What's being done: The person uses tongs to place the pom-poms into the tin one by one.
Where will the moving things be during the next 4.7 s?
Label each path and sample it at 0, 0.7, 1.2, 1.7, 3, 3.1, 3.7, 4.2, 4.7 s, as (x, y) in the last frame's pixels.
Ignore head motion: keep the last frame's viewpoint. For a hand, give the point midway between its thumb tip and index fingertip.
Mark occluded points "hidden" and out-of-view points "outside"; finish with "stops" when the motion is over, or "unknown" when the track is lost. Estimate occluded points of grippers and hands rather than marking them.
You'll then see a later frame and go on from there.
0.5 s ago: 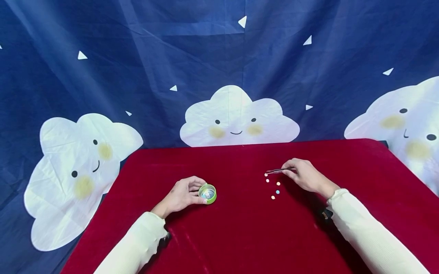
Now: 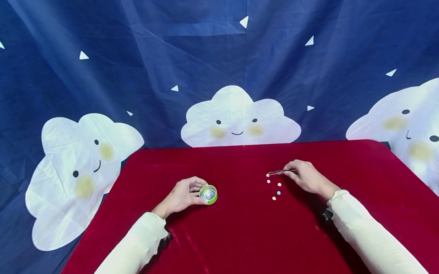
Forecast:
dark metal tweezers: (281, 171) (277, 171) (267, 173) (255, 177) (227, 184) (226, 185) (230, 185) (241, 184) (254, 182)
pale yellow pom-pom: (268, 175) (263, 175) (254, 177) (242, 181) (213, 192) (213, 193) hidden hidden hidden
right hand: (285, 174) (281, 172) (270, 175) (259, 177) (228, 186) (227, 187) (232, 188) (243, 186) (257, 183)

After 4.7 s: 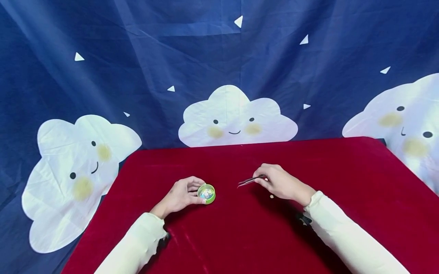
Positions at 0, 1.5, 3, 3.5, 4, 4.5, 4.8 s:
dark metal tweezers: (251, 180) (280, 174) (256, 174) (238, 178) (225, 182) stops
pale pink pom-pom: (266, 180) (267, 179) (244, 181) (226, 185) (213, 190) (210, 193) hidden
right hand: (254, 182) (284, 177) (260, 176) (241, 180) (228, 184) stops

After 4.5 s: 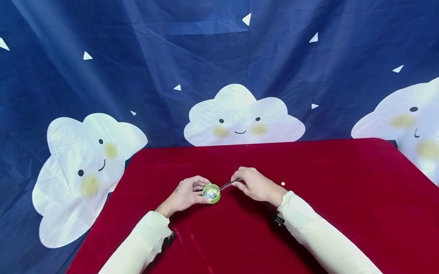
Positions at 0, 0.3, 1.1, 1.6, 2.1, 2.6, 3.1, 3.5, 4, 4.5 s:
dark metal tweezers: (228, 184) (230, 184) (249, 182) (259, 183) (270, 185) (280, 189) (291, 191) (294, 191) stops
right hand: (231, 186) (234, 185) (252, 184) (262, 185) (273, 189) (283, 193) (295, 195) (298, 195) stops

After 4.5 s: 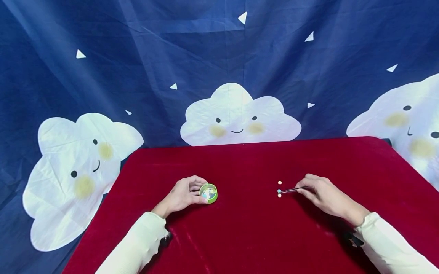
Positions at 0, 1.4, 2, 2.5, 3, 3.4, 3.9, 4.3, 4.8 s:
dark metal tweezers: (294, 190) (286, 185) (274, 184) (260, 183) (248, 183) (238, 183) (227, 181) (225, 184) (229, 183)
pale yellow pom-pom: (279, 196) (271, 191) (260, 189) (247, 189) (234, 190) (225, 190) (215, 189) (212, 192) hidden
right hand: (297, 192) (292, 188) (279, 187) (266, 186) (251, 185) (242, 185) (230, 183) (228, 185) (232, 186)

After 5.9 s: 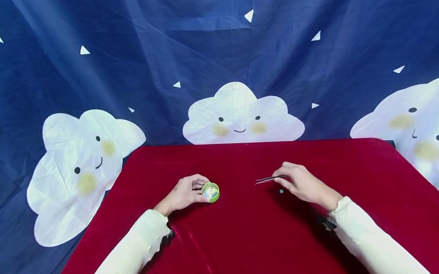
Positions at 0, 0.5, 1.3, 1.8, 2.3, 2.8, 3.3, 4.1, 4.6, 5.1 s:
dark metal tweezers: (270, 179) (291, 181) (297, 186) (297, 185) (291, 179) (276, 177) (259, 175) (238, 177) (228, 181) (229, 184)
light blue pom-pom: (281, 191) (281, 191) (282, 191) (282, 189) (277, 184) (262, 182) (246, 181) (225, 184) (216, 189) (216, 192)
right hand: (274, 181) (296, 185) (303, 188) (302, 187) (298, 182) (282, 179) (265, 175) (242, 177) (230, 181) (232, 185)

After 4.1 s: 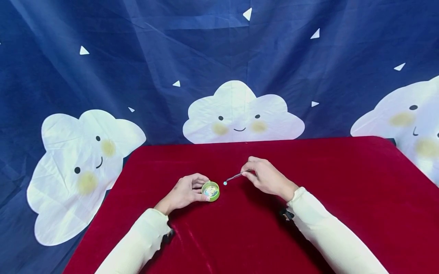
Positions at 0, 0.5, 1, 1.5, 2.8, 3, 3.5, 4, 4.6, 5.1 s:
dark metal tweezers: (237, 176) (227, 180) (228, 183) (233, 180) (277, 176) (283, 176) (295, 176) (297, 176) (299, 175) (291, 174)
light blue pom-pom: (225, 183) (216, 188) (215, 191) (215, 193) hidden hidden hidden hidden hidden hidden
right hand: (241, 176) (230, 181) (232, 184) (236, 182) (281, 178) (288, 178) (300, 179) (303, 179) (303, 178) (296, 176)

